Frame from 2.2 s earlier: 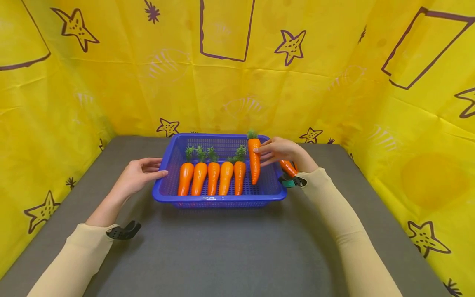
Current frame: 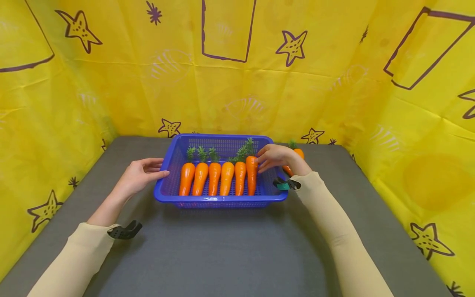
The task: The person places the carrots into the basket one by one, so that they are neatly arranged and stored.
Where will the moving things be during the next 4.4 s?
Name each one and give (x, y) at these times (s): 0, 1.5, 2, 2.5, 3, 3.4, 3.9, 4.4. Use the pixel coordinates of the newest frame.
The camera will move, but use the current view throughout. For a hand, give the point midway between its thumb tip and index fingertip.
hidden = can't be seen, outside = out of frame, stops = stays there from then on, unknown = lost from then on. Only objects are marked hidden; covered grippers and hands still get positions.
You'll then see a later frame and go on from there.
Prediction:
right hand: (254, 158) (274, 143) (291, 143) (303, 150) (300, 157) (295, 160) (299, 159) (304, 152)

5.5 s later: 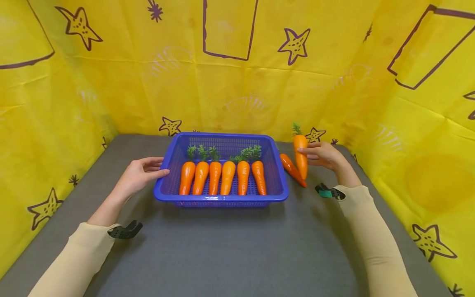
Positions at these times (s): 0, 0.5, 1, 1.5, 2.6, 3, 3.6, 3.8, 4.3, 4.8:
light orange toy carrot with green leaves: (301, 155) (283, 155) (261, 155) (242, 161) (221, 173) stops
right hand: (301, 146) (282, 144) (258, 145) (241, 149) (219, 171) (218, 172) (220, 172) (220, 172) (224, 163) (243, 141)

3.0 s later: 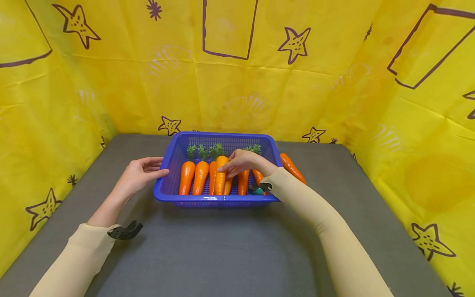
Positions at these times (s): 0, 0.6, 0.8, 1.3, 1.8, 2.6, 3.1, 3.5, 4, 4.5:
right hand: (218, 172) (220, 172) (220, 172) (223, 163) (243, 141) (284, 137) (290, 152) (289, 161) stops

